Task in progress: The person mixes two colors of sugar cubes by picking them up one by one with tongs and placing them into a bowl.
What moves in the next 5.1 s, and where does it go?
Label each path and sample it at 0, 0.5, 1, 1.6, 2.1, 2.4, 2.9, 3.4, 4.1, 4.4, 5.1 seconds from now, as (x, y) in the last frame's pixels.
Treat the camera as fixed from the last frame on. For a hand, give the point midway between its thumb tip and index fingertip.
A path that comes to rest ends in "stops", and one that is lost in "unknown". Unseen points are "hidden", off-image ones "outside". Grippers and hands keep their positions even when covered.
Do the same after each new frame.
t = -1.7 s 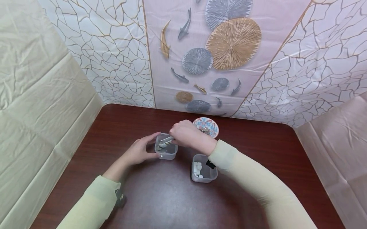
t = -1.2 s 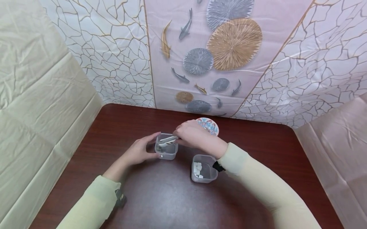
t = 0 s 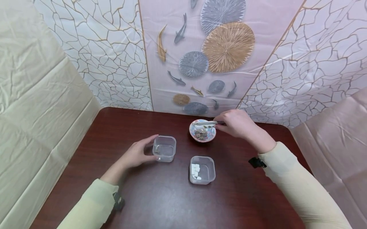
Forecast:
white-tipped tongs: (209, 124) (212, 124) (213, 124) (192, 132) (176, 140) (170, 143) (166, 144) (165, 144) (166, 142) (165, 144) (174, 137)
brown sugar cube: hidden hidden hidden hidden hidden hidden hidden hidden hidden (156, 150) (163, 141)
right hand: (219, 126) (222, 126) (221, 126) (204, 132) (187, 140) (181, 142) (177, 143) (176, 143) (177, 141) (176, 143) (186, 137)

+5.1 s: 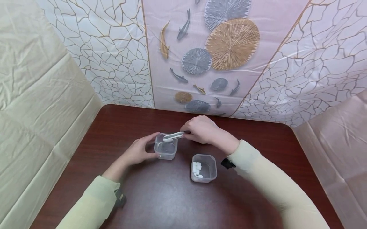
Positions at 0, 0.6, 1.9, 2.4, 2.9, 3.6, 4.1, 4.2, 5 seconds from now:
white-tipped tongs: (176, 135) (203, 127) (215, 127) (194, 132) (177, 140) (170, 146) (168, 145) (168, 145) (168, 140)
brown sugar cube: (165, 139) (191, 128) hidden hidden hidden hidden hidden hidden hidden
right hand: (188, 136) (215, 127) (225, 128) (206, 131) (188, 139) (181, 145) (177, 144) (178, 144) (179, 138)

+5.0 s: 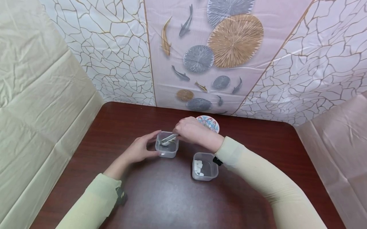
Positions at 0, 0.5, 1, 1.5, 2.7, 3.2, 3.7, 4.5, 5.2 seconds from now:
white-tipped tongs: (170, 139) (170, 139) (171, 138) (182, 133) (215, 124) (215, 124) (196, 127) (170, 140) (167, 142)
brown sugar cube: (162, 142) (162, 143) (163, 143) (171, 136) (205, 126) hidden hidden hidden hidden
right hand: (181, 137) (182, 137) (183, 136) (194, 132) (226, 125) (224, 125) (208, 127) (182, 138) (178, 141)

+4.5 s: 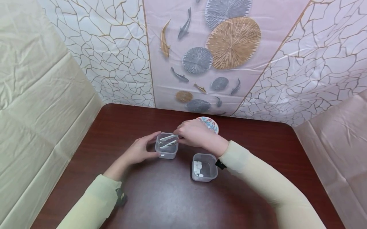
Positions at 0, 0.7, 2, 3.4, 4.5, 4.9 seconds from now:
white-tipped tongs: (169, 141) (167, 143) (201, 125) (211, 121) (218, 142) (220, 152)
brown sugar cube: (159, 145) (158, 147) (189, 128) (199, 127) hidden hidden
left hand: (164, 142) (164, 143) (164, 142) (164, 142) (182, 148) (197, 160)
right hand: (182, 139) (177, 142) (212, 125) (219, 121) (231, 142) (233, 152)

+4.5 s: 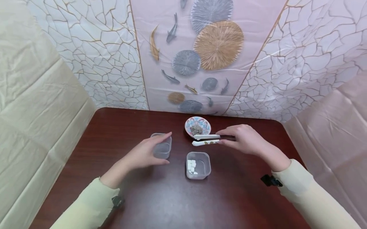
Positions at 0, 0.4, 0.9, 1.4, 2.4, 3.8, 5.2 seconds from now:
white-tipped tongs: (209, 139) (211, 149) (209, 157) (207, 159) (202, 158) (208, 122) (210, 129)
white sugar cube: hidden hidden hidden (194, 162) (192, 161) (197, 124) (195, 124)
left hand: (174, 147) (190, 157) (195, 161) stops
right hand: (221, 139) (223, 148) (221, 156) (218, 159) (215, 157) (219, 123) (222, 129)

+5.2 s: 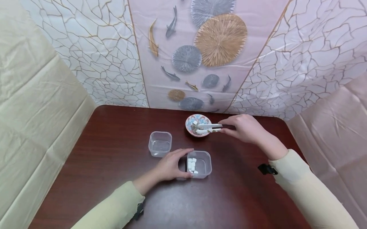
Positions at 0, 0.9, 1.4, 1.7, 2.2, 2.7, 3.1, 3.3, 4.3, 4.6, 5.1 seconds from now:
white-tipped tongs: (211, 128) (205, 159) (202, 161) (202, 161) (209, 156) (217, 140) (214, 123) (212, 121) (214, 123) (214, 135) (211, 156)
white sugar cube: hidden hidden (192, 164) (193, 164) (196, 159) (203, 140) (202, 124) stops
right hand: (223, 127) (218, 157) (213, 160) (213, 159) (223, 154) (231, 139) (225, 124) (223, 121) (226, 123) (226, 134) (223, 154)

